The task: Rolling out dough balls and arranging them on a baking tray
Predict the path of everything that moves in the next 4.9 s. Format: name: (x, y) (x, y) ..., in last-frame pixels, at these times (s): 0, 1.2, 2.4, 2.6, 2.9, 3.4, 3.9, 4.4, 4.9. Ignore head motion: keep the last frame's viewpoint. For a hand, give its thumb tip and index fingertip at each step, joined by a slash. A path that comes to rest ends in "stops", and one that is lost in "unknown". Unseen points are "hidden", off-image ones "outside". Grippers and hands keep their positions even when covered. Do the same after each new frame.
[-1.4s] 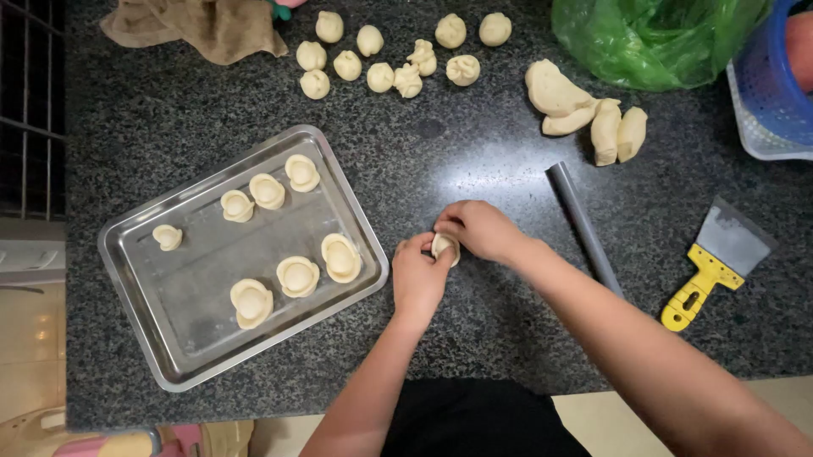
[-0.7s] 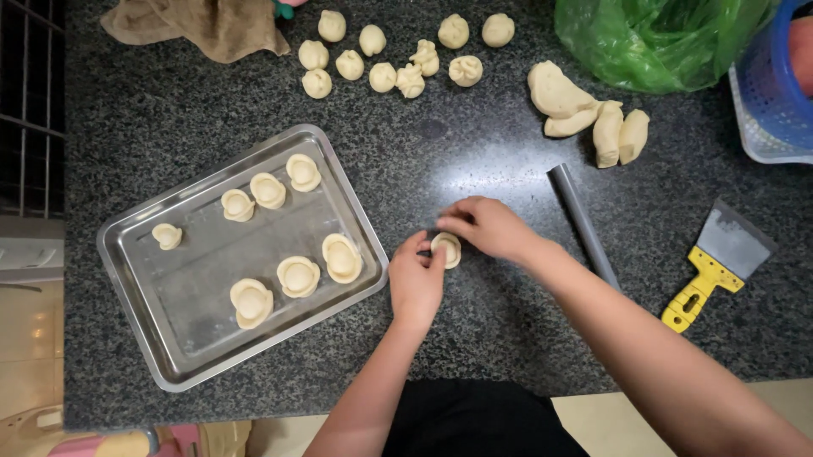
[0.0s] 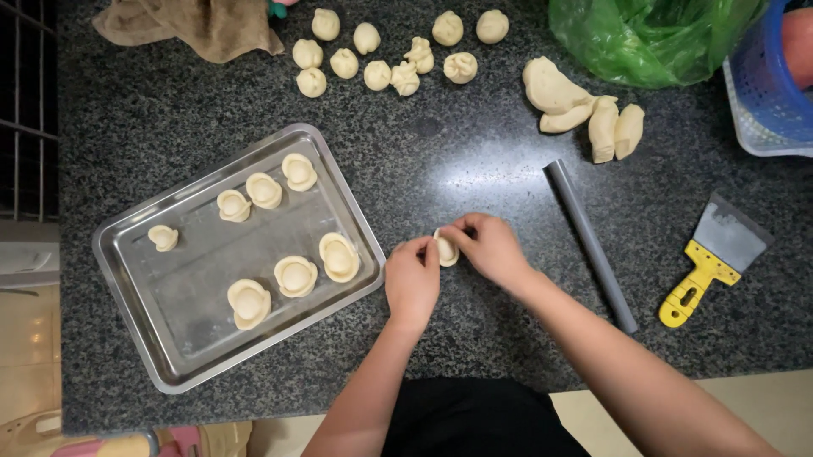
oval ingot-shaped dough piece: (446, 248) (444, 247) (483, 290) (498, 329) (561, 398) outside outside outside (277, 445)
left hand: (434, 242)/(433, 240) (426, 255)/(421, 241) (496, 316)/(467, 263) (525, 364)/(483, 299) (598, 446)/(551, 372) outside outside outside (235, 423)/(267, 414)
right hand: (439, 230)/(446, 234) (473, 252)/(466, 224) (515, 300)/(487, 272) (523, 320)/(500, 308) (595, 385)/(552, 343) outside outside outside (292, 393)/(263, 432)

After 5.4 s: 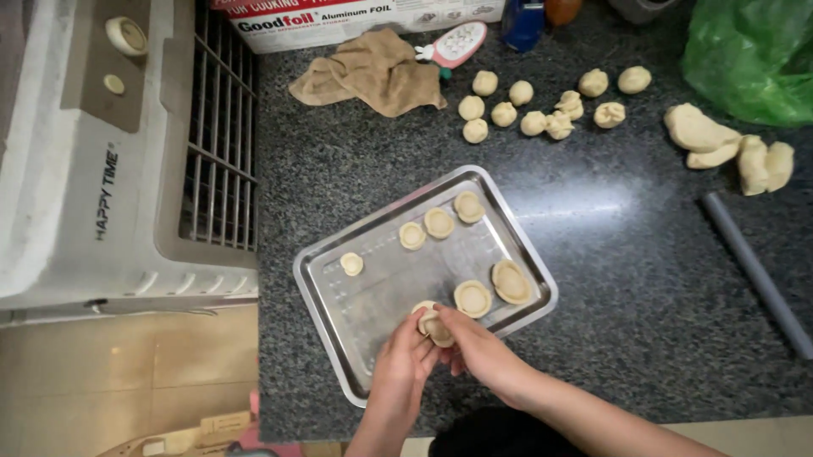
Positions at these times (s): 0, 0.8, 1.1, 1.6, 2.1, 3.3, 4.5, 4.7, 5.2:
oval ingot-shaped dough piece: (437, 328) (421, 282) (421, 263) (417, 259) stops
round ingot-shaped dough piece: (412, 235) (412, 235) (412, 235) (412, 235) (412, 235) (412, 235) (412, 235) (412, 235) (454, 244)
left hand: (418, 315)/(433, 309) (379, 286)/(393, 281) (320, 295)/(311, 280) (312, 294)/(307, 285) (315, 294)/(310, 285) (318, 297)/(312, 286) (435, 278)/(407, 215) (457, 269)/(432, 202) (459, 261)/(440, 201)
right hand: (446, 312)/(424, 311) (411, 289)/(421, 275) (411, 270)/(424, 258) (405, 265)/(421, 251) (401, 262)/(417, 248) (546, 305)/(550, 289) (610, 312)/(666, 299) stops

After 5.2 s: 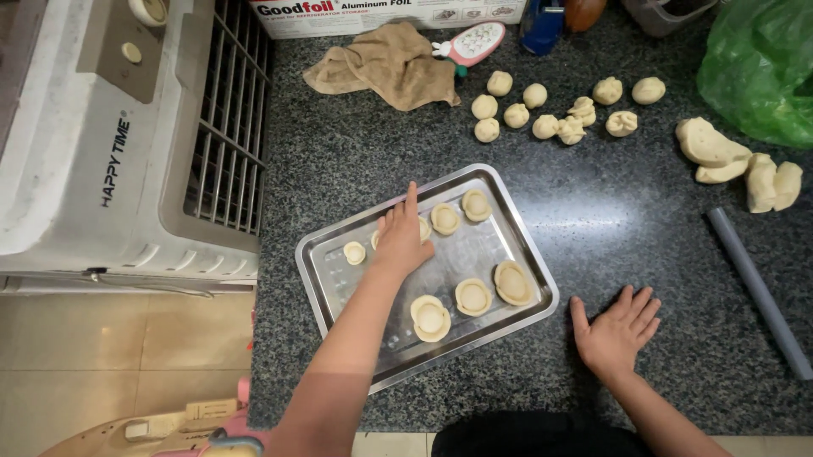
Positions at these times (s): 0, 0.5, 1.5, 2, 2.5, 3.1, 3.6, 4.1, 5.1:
oval ingot-shaped dough piece: (376, 240) (376, 240) (389, 243) (417, 230) stops
round ingot-shaped dough piece: (423, 228) (387, 285) (358, 292) stops
left hand: (429, 245)/(411, 183) (397, 297)/(373, 238) (391, 262)/(374, 199) (418, 249)/(401, 185) (421, 256)/(394, 188) (423, 230)/(428, 252) (432, 245)/(432, 249) (435, 227)/(440, 232) (410, 235)/(417, 242)

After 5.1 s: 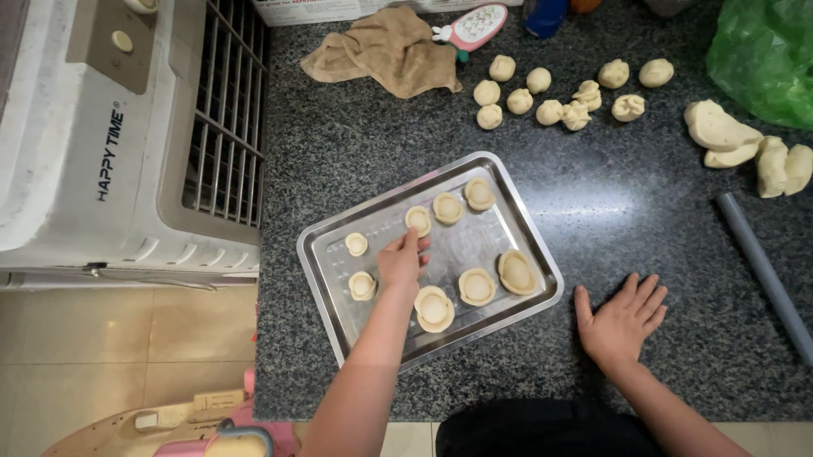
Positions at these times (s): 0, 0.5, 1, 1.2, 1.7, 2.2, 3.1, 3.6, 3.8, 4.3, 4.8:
round ingot-shaped dough piece: (362, 286) (362, 286) (362, 286) (362, 286) (362, 286) (362, 286) (361, 287) (384, 232) stops
left hand: (413, 227)/(420, 234) (432, 221)/(408, 218) (430, 226)/(402, 213) (425, 228)/(418, 211) (431, 232)/(413, 202) (428, 238)/(403, 207) (378, 288)/(338, 267) (397, 236)/(347, 209) (399, 234)/(352, 209) (375, 244)/(351, 221) (381, 242)/(377, 213)

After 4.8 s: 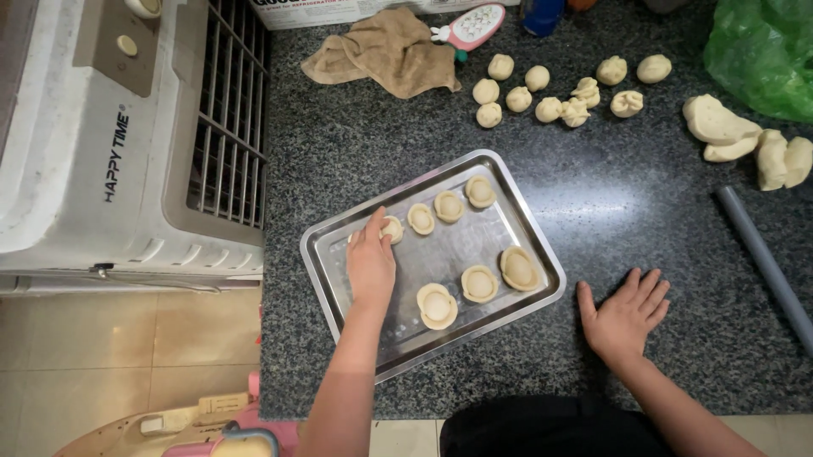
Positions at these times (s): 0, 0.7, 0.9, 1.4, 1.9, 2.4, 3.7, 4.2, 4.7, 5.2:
left hand: (385, 239)/(380, 210) (400, 237)/(386, 201) (400, 237)/(391, 202) (351, 244)/(332, 218) (362, 248)/(350, 221) (372, 256)/(350, 224) outside (701, 312)/(705, 301) (660, 240)/(640, 208) (650, 236)/(641, 200)
right hand: (582, 285)/(640, 271) (582, 284)/(641, 271) (582, 284)/(641, 270) (582, 285)/(641, 272) (582, 284)/(641, 271) (584, 284)/(643, 272) (662, 278)/(666, 249) (697, 268)/(705, 230) (683, 255)/(691, 217) (703, 230)/(701, 199)

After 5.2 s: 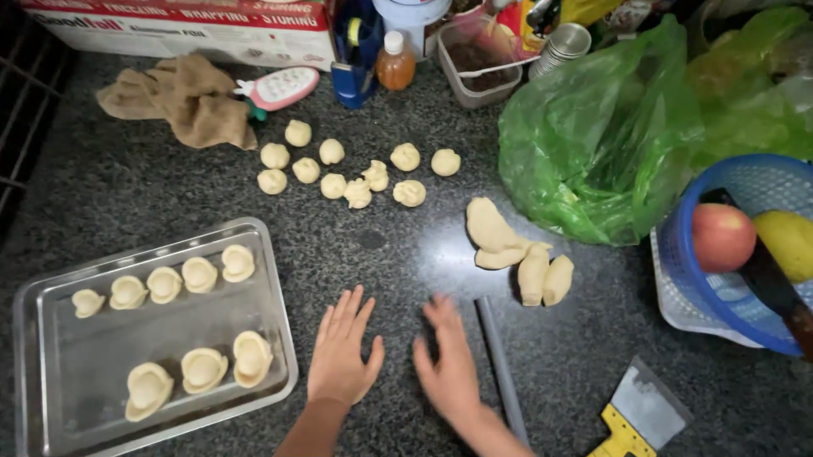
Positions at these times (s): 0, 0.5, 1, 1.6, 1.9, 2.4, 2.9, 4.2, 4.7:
large dough chunk: (492, 227) (474, 203) (428, 305) (387, 414) (379, 418) (394, 404) (406, 392) (371, 395) (361, 407)
yellow-handled scraper: (630, 429) (630, 429) (630, 429) (630, 429) (630, 429) (630, 429) (630, 429) (687, 426) outside
gray rolling pin: (503, 380) (503, 380) (503, 380) (503, 380) (503, 380) (493, 393) (509, 384) (501, 428) (501, 428)
left hand: (376, 339)/(373, 299) (373, 333)/(366, 295) (366, 344)/(358, 301) (365, 353)/(363, 319) (329, 390)/(346, 371) (416, 449)/(408, 383) (404, 419)/(389, 388) (388, 451)/(395, 401) (362, 455)/(368, 431)
right hand: (421, 341)/(424, 308) (469, 218)/(484, 205) (444, 324)/(421, 296) (413, 387)/(408, 362) (462, 428)/(463, 409) (513, 441)/(529, 420) (529, 412)/(546, 385) (663, 451)/(688, 445) outside/(460, 429)

